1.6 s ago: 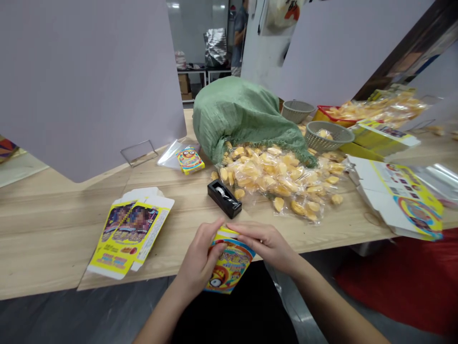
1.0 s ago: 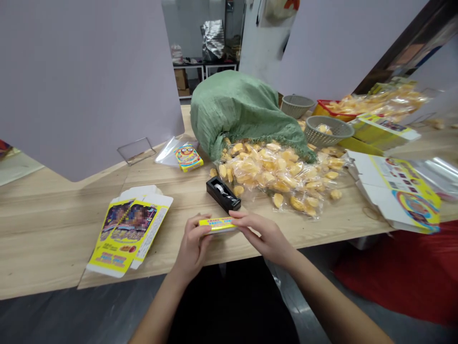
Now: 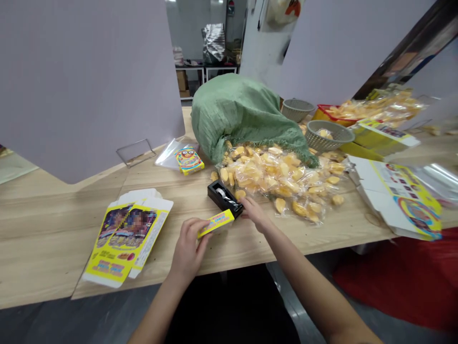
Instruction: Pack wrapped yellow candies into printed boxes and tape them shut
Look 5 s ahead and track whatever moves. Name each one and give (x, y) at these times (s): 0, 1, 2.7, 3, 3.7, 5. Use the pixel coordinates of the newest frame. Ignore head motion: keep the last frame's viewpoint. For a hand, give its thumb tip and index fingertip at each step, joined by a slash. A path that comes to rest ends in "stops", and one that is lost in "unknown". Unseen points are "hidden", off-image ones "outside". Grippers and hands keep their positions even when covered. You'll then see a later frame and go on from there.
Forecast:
yellow printed candy box: (216, 225) (215, 221) (187, 154) stops
yellow printed candy box: (132, 237) (132, 237) (139, 234) (141, 227) (220, 250) (224, 286)
left hand: (207, 233)/(208, 224) (208, 229)/(207, 224) (152, 253)/(165, 226) (157, 246)/(165, 222) (219, 273)/(220, 257) (206, 252)/(206, 247)
right hand: (239, 199)/(238, 203) (223, 226)/(229, 203) (182, 154)/(184, 155) (191, 162)/(185, 166) (220, 254)/(231, 245) (238, 260)/(244, 260)

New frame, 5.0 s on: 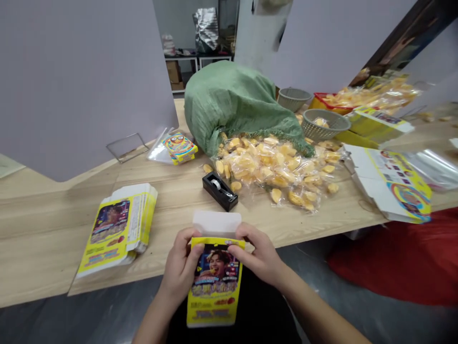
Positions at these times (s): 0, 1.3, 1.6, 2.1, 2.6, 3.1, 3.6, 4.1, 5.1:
yellow printed candy box: (215, 275) (214, 281) (217, 286) (193, 220) (185, 224) (194, 215) (201, 218) (192, 221) (199, 234)
left hand: (199, 243)/(200, 238) (205, 243)/(211, 232) (209, 246)/(210, 236) (183, 229)/(183, 224) (178, 228)/(177, 219) (183, 232)/(191, 223) (190, 234)/(202, 220) (162, 235)/(160, 227) (218, 217)/(227, 211)
right hand: (231, 250)/(237, 249) (231, 241)/(219, 219) (230, 245)/(220, 241) (231, 188)/(230, 190) (230, 191)/(233, 197) (229, 211)/(225, 208) (205, 222)/(211, 194) (221, 225)/(224, 207) (250, 244)/(239, 240)

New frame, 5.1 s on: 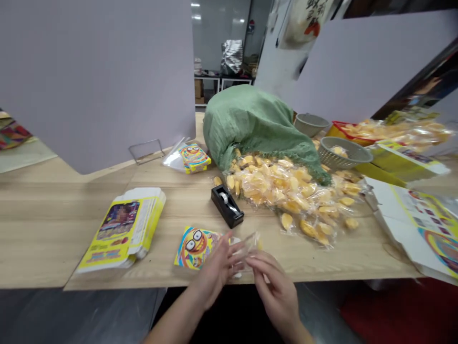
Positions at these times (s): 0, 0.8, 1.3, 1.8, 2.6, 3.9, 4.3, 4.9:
wrapped yellow candy: (252, 250) (243, 281) (231, 278) (211, 334) (259, 247) (255, 252) stops
wrapped yellow candy: hidden hidden hidden (314, 235) (334, 242) (287, 238) (287, 238) (277, 242)
wrapped yellow candy: hidden hidden hidden hidden hidden hidden (319, 225) (312, 236)
wrapped yellow candies: hidden hidden hidden hidden hidden (283, 229) (272, 230) (256, 231)
empty clear plastic wrapper: (243, 254) (225, 309) hidden hidden hidden hidden hidden hidden
left hand: (225, 236)/(234, 230) (225, 282)/(233, 254) unknown
right hand: (255, 272)/(244, 265) (236, 284)/(232, 262) (225, 276)/(229, 244) (244, 262)/(234, 245) (318, 235)/(306, 235) (289, 221)/(290, 223) (314, 230)/(314, 227) (314, 238)/(305, 238)

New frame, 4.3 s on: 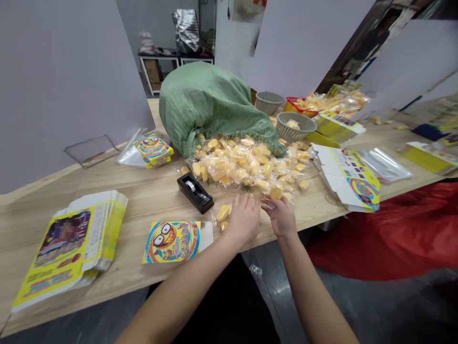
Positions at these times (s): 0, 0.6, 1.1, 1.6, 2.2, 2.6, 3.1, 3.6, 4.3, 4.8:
yellow printed candy box: (174, 242) (174, 242) (174, 242) (174, 242) (174, 242) (174, 242) (174, 242) (164, 256) stops
wrapped yellow candy: (224, 226) (224, 226) (224, 226) (218, 232) (210, 240) (209, 240) (226, 232) (201, 252) (190, 248) hidden
wrapped yellow candy: (223, 213) (221, 218) (188, 266) (209, 238) (124, 260) (139, 256) hidden hidden hidden hidden
wrapped yellow candy: (276, 193) (268, 204) (230, 220) (223, 225) hidden hidden hidden hidden hidden hidden
wrapped yellow candies: (242, 206) (228, 211) stops
left hand: (256, 217)/(256, 202) (219, 210)/(216, 214) (196, 244)/(200, 245) (218, 231)/(218, 223) (172, 227)/(182, 243) (183, 225)/(186, 245) (225, 257)/(221, 229) (182, 279)/(175, 233) (180, 275)/(173, 232) (182, 274)/(177, 233)
right hand: (271, 198)/(273, 196) (268, 205)/(263, 207) (225, 219)/(224, 218) (228, 224)/(221, 218) (217, 242)/(210, 239) (216, 242)/(210, 238) (237, 218)/(237, 212) (208, 261)/(201, 243) (193, 252)/(193, 233) (207, 233)/(196, 228)

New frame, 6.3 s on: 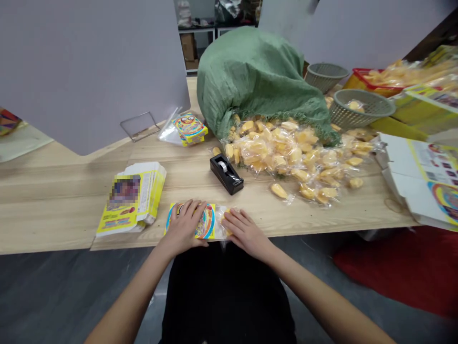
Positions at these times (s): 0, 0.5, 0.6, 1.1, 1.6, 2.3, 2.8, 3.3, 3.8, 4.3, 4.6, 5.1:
yellow printed candy box: (192, 220) (191, 220) (192, 220) (198, 229) (226, 233) (226, 234) (224, 237) (224, 212) (209, 212) (211, 195) stops
wrapped yellow candies: (229, 223) (221, 220) (219, 220) hidden hidden hidden hidden hidden hidden hidden hidden hidden
left hand: (205, 242)/(206, 205) (209, 241)/(206, 204) (209, 241)/(206, 203) (209, 224)/(209, 194) (220, 217)/(215, 206) (222, 224)/(209, 202) (219, 219)/(220, 208) (212, 218)/(209, 211) (193, 217)/(200, 212) (197, 207)/(203, 199) stops
right hand: (231, 234)/(223, 219) (233, 219)/(228, 210) (231, 217)/(225, 214) (214, 218)/(208, 213) (244, 209)/(233, 194) (233, 214)/(222, 203) (242, 219)/(231, 205) (238, 219)/(235, 199) (228, 215)/(224, 205) (232, 173)/(235, 177) (239, 182)/(242, 190) (215, 199)/(225, 175)

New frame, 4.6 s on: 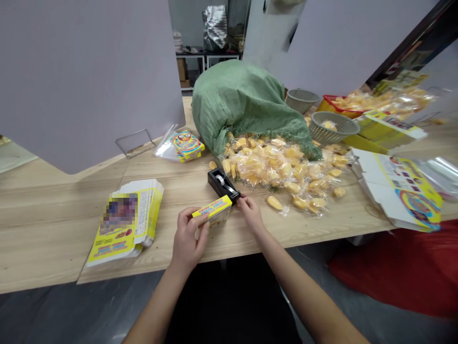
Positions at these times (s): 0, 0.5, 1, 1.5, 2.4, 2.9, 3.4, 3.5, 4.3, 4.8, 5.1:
yellow printed candy box: (212, 210) (214, 208) (215, 209) (215, 209) (188, 142) stops
yellow printed candy box: (119, 222) (119, 222) (119, 222) (119, 222) (132, 211) (210, 226) (218, 263) (226, 263) (219, 274) (219, 276) (215, 281)
left hand: (205, 223)/(208, 216) (204, 222)/(209, 218) (205, 223)/(211, 210) (208, 229)/(196, 207) (136, 246)/(142, 225) (203, 237)/(203, 230) (214, 283)/(226, 239) (217, 255)/(216, 228) (212, 238)/(201, 225) (216, 240)/(199, 221) (212, 239)/(215, 223)
right hand: (239, 197)/(242, 204) (221, 216)/(228, 192) (220, 216)/(230, 196) (223, 223)/(223, 202) (192, 153)/(189, 157) (237, 212)/(244, 199) (222, 254)/(234, 237) (230, 237)/(243, 211) (239, 235)/(220, 225) (230, 228)/(218, 222) (234, 241)/(222, 219)

